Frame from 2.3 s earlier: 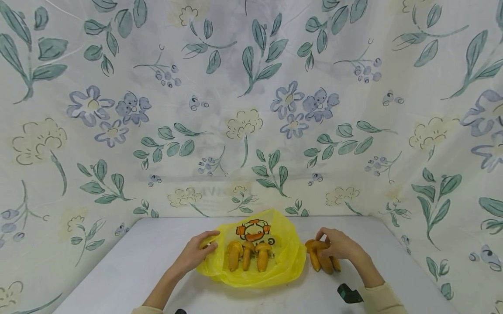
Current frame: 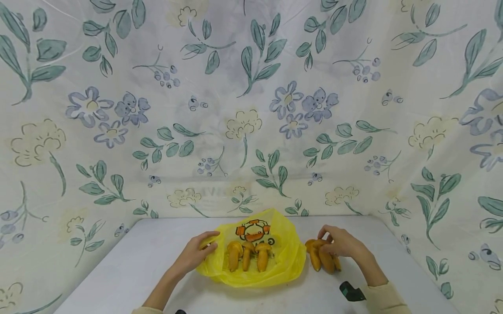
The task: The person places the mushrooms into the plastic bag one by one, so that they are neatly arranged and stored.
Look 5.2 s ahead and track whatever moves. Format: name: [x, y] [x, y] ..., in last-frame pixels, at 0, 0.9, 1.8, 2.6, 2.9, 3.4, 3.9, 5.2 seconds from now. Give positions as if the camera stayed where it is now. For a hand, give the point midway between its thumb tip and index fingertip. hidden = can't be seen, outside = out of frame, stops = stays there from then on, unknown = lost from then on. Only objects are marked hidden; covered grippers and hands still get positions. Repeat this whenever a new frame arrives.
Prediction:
yellow-brown mushroom with a thick stem: [325, 256] [325, 253] [324, 252] [322, 250] [321, 250] [317, 248] [312, 246] [291, 239]
right hand: [306, 243] [306, 240] [305, 240] [303, 238] [302, 238] [300, 237] [295, 234] [275, 226]

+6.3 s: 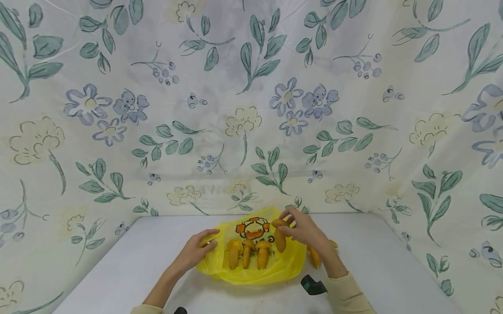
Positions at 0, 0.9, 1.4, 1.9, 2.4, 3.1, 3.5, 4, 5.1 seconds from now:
yellow-brown mushroom with a thick stem: [280, 235] [271, 241] [271, 247] [276, 248] stops
right hand: [266, 222] [258, 229] [256, 236] [262, 238] [263, 239] [265, 239] [265, 238] [264, 235] [278, 230]

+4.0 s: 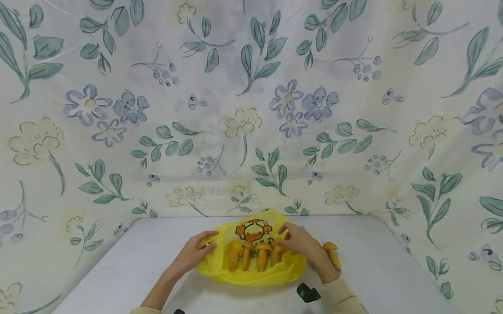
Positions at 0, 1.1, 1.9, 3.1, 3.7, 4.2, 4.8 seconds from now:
right hand: [264, 237] [278, 232] [293, 232] [304, 231] [307, 233] [310, 238] [311, 244]

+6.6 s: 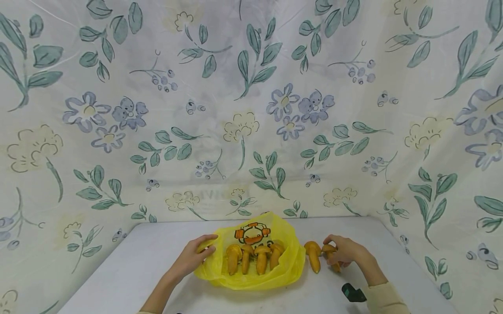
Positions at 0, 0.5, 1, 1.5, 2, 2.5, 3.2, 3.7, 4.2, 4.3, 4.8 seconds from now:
yellow-brown mushroom with a slim stem: [332, 257] [333, 258] [333, 257] [332, 255] [332, 252] [330, 250] [328, 248] [325, 247] [320, 247] [318, 246] [309, 246]
right hand: [311, 252] [312, 252] [312, 252] [312, 249] [311, 246] [310, 244] [308, 243] [304, 243] [300, 242] [298, 242] [291, 243]

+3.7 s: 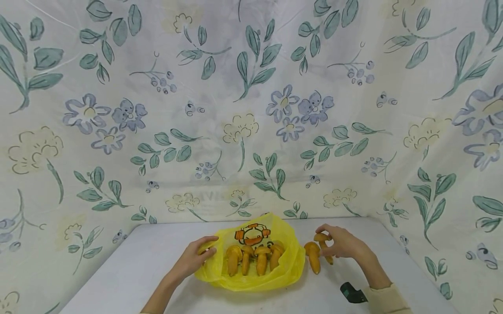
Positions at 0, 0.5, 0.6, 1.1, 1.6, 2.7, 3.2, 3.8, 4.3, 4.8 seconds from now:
yellow-brown mushroom with a slim stem: [325, 248] [320, 247] [318, 247] [309, 246] [300, 245] [283, 243] [280, 242] [270, 245] [262, 247] [258, 249]
right hand: [304, 243] [300, 243] [298, 243] [291, 244] [281, 242] [264, 238] [262, 238] [253, 239] [245, 242] [241, 244]

